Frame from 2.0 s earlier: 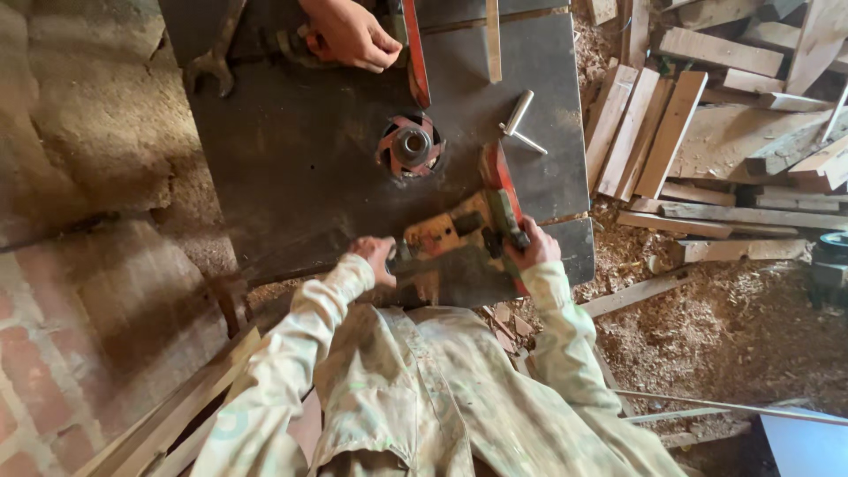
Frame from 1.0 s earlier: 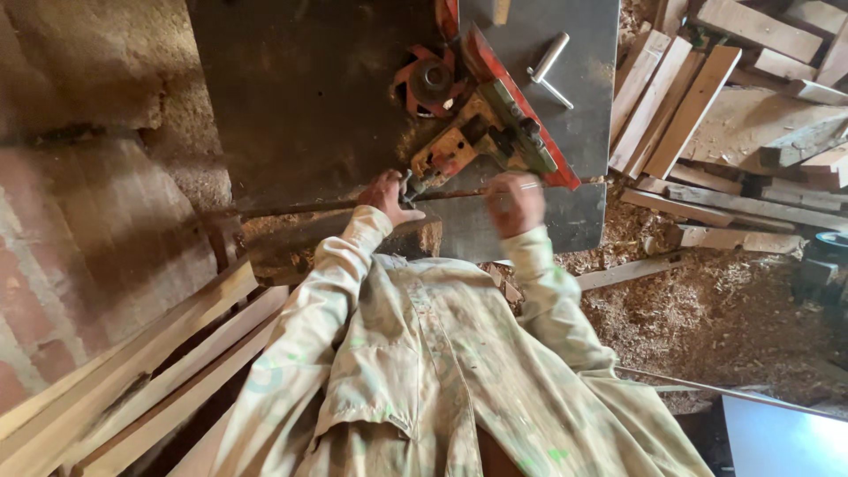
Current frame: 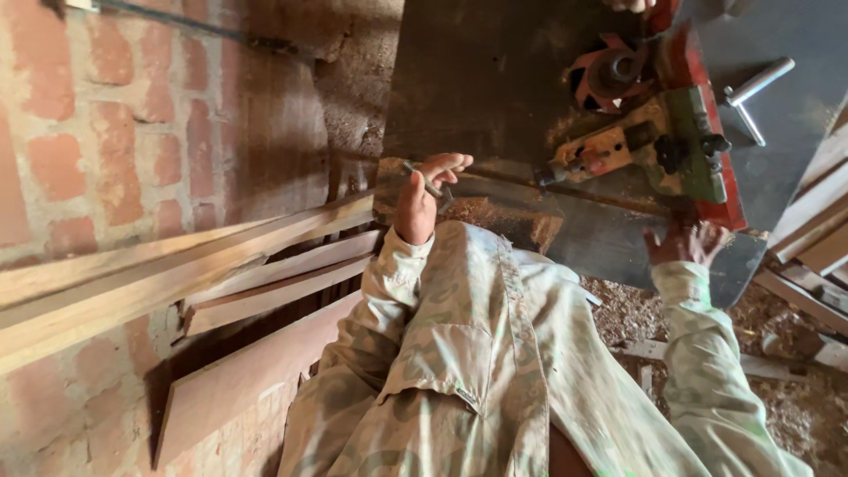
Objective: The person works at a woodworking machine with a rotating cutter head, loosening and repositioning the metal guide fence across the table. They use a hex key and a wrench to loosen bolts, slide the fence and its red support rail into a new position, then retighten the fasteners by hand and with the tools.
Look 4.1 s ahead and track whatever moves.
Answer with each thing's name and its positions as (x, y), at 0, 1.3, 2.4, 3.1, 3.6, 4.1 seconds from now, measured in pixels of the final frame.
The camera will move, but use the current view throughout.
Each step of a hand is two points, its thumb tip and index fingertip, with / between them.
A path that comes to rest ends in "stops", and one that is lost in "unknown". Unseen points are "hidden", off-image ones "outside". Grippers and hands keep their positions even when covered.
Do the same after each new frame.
metal T-slot bolt: (427, 184) (396, 181) (369, 171) (365, 179) (370, 178) (369, 172)
left hand: (414, 171)/(458, 160) (390, 177)/(413, 163) (365, 156)/(386, 156) (356, 164)/(377, 165) (363, 162)/(385, 159) (364, 155)/(386, 158)
right hand: (645, 225)/(678, 199) (556, 222)/(570, 194) (732, 210)/(753, 208) (672, 238)/(705, 223) (601, 242)/(619, 217) (721, 247)/(762, 238)

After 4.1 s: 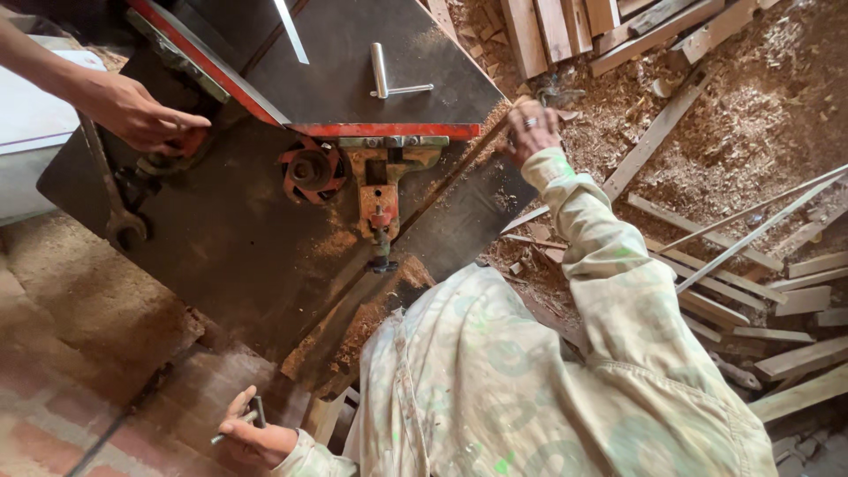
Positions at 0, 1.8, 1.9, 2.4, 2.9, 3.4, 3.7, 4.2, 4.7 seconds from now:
metal T-slot bolt: (242, 421) (285, 380) (282, 384) (271, 381) (271, 369) (272, 369) (271, 369) (273, 366) (294, 350)
left hand: (220, 425)/(247, 393) (283, 374)/(282, 362) (285, 367)/(283, 359) (262, 371)/(258, 370) (260, 356)/(253, 358) (266, 358)/(260, 360) (267, 361)/(258, 361) (269, 357)/(263, 357) (294, 340)/(282, 346)
right hand: (505, 139)/(513, 108) (531, 142)/(521, 118) (522, 133)/(533, 110) (475, 221)/(472, 207) (483, 229)/(480, 217) (489, 256)/(484, 246) (486, 267)/(479, 258) (487, 266)/(483, 256) (481, 261)/(478, 252)

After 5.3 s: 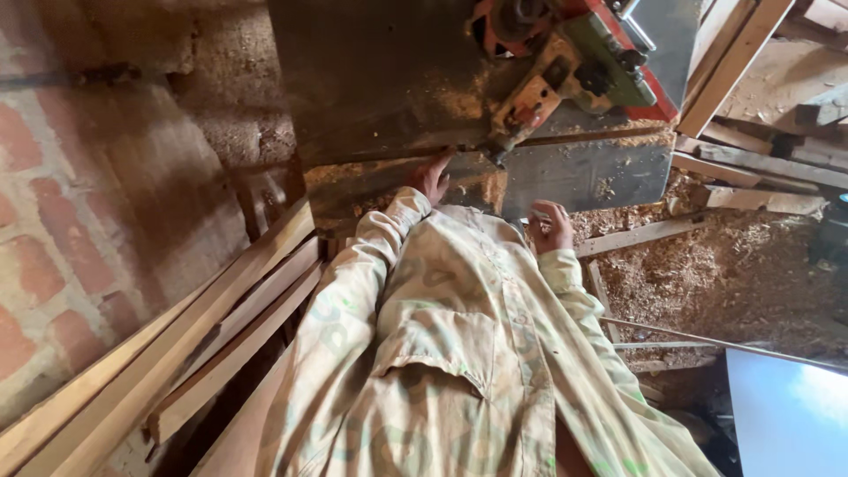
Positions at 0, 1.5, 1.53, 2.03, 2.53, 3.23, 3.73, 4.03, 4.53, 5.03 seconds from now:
metal T-slot bolt: (448, 155) (562, 145) (567, 145) (599, 139) (620, 137) (647, 142) (618, 155) (561, 149) (664, 135) (696, 130)
left hand: (453, 174)/(457, 141) (565, 167)/(566, 140) (567, 166)/(571, 137) (586, 163)/(603, 134) (603, 162)/(622, 129) (628, 157)/(643, 135) (566, 197)/(566, 178) (541, 212)/(536, 192) (541, 208)/(539, 190) (533, 210)/(529, 195)
right hand: (532, 213)/(536, 204) (560, 184)/(559, 178) (571, 183)/(571, 177) (639, 143)/(659, 120) (678, 116)/(694, 96) (670, 123)/(670, 123) (625, 161)/(624, 156) (563, 149)/(565, 141) (670, 128)/(670, 125) (703, 125)/(704, 124)

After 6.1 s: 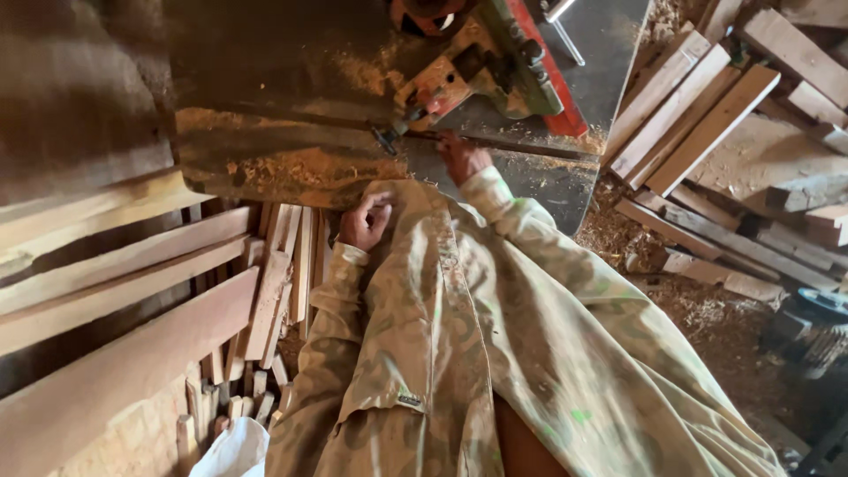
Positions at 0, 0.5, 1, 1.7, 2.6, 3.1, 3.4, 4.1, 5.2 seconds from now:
metal T-slot bolt: (431, 135) (430, 137) hidden hidden hidden hidden hidden hidden (515, 148)
left hand: (389, 205)/(387, 190) (403, 140)/(363, 112) (377, 109)/(355, 78) (318, 108)/(310, 98) (341, 120)/(337, 112) (270, 97)/(262, 88) (164, 71)/(152, 70) (409, 139)/(402, 123) (384, 109)/(340, 76)
right hand: (440, 144)/(441, 130) (428, 146)/(427, 127) (374, 133)/(378, 115) (437, 151)/(435, 142) (447, 162)/(445, 155) (458, 161)/(455, 156) (458, 157)/(457, 151) (457, 159)/(459, 140) (508, 149)/(511, 142)

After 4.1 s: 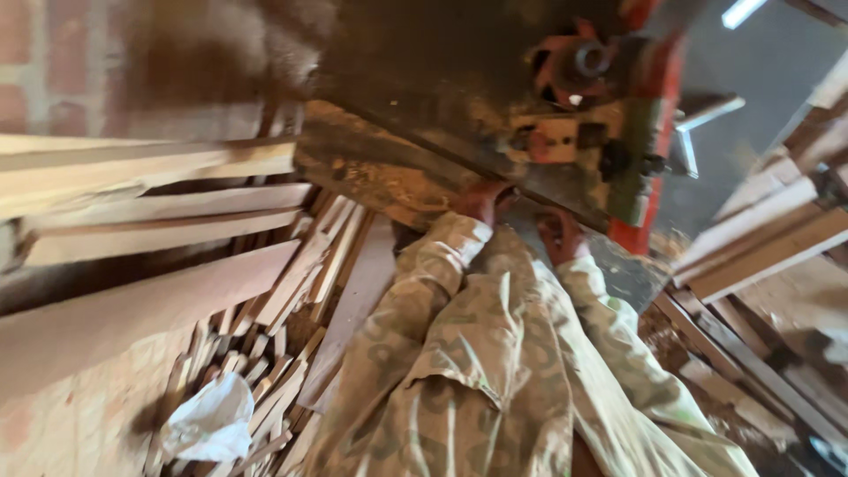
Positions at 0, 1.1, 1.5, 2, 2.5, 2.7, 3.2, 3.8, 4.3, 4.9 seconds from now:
metal T-slot bolt: hidden (597, 234) (607, 238) (689, 286) (558, 228) (549, 214) (611, 244) (653, 260) (677, 265) (632, 245)
left hand: (505, 196)/(504, 180) (495, 166)/(467, 125) (501, 167)/(480, 141) (500, 176)/(482, 152) (502, 176)/(485, 153) (503, 176)/(484, 151) (500, 177)/(480, 151) (497, 177)/(478, 153) (504, 173)/(487, 148) (511, 171)/(491, 146)
right hand: (540, 226)/(547, 209) (591, 233)/(595, 227) (604, 239)/(607, 233) (705, 282)/(703, 279) (561, 235)/(562, 222) (550, 220)/(551, 207) (609, 253)/(610, 242) (658, 270)/(661, 262) (667, 280)/(672, 265) (636, 252)/(633, 242)

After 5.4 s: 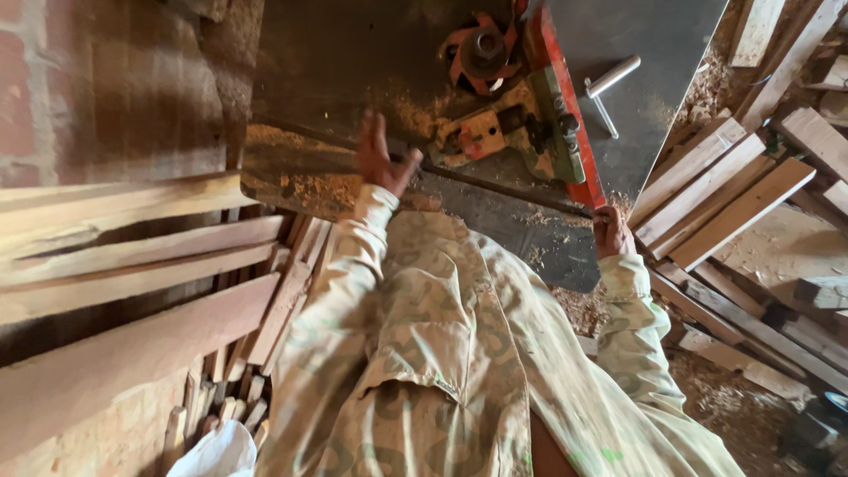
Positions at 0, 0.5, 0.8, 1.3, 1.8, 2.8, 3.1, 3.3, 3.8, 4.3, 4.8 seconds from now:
metal T-slot bolt: (599, 217) (617, 224) (621, 234) (614, 226) (606, 227) (633, 240) (634, 234) (634, 237) (626, 234) (528, 205) (647, 250)
left hand: (418, 150)/(377, 110) (412, 186)/(389, 151) (392, 224)/(370, 196) (379, 222)/(354, 195) stops
right hand: (597, 217)/(597, 211) (622, 236)/(620, 222) (626, 240)/(627, 231) (620, 232)/(623, 224) (610, 230)/(613, 226) (644, 243)/(648, 236) (637, 235)/(638, 229) (637, 239)/(636, 230) (626, 237)/(628, 228) (526, 210)/(532, 200) (657, 250)/(660, 248)

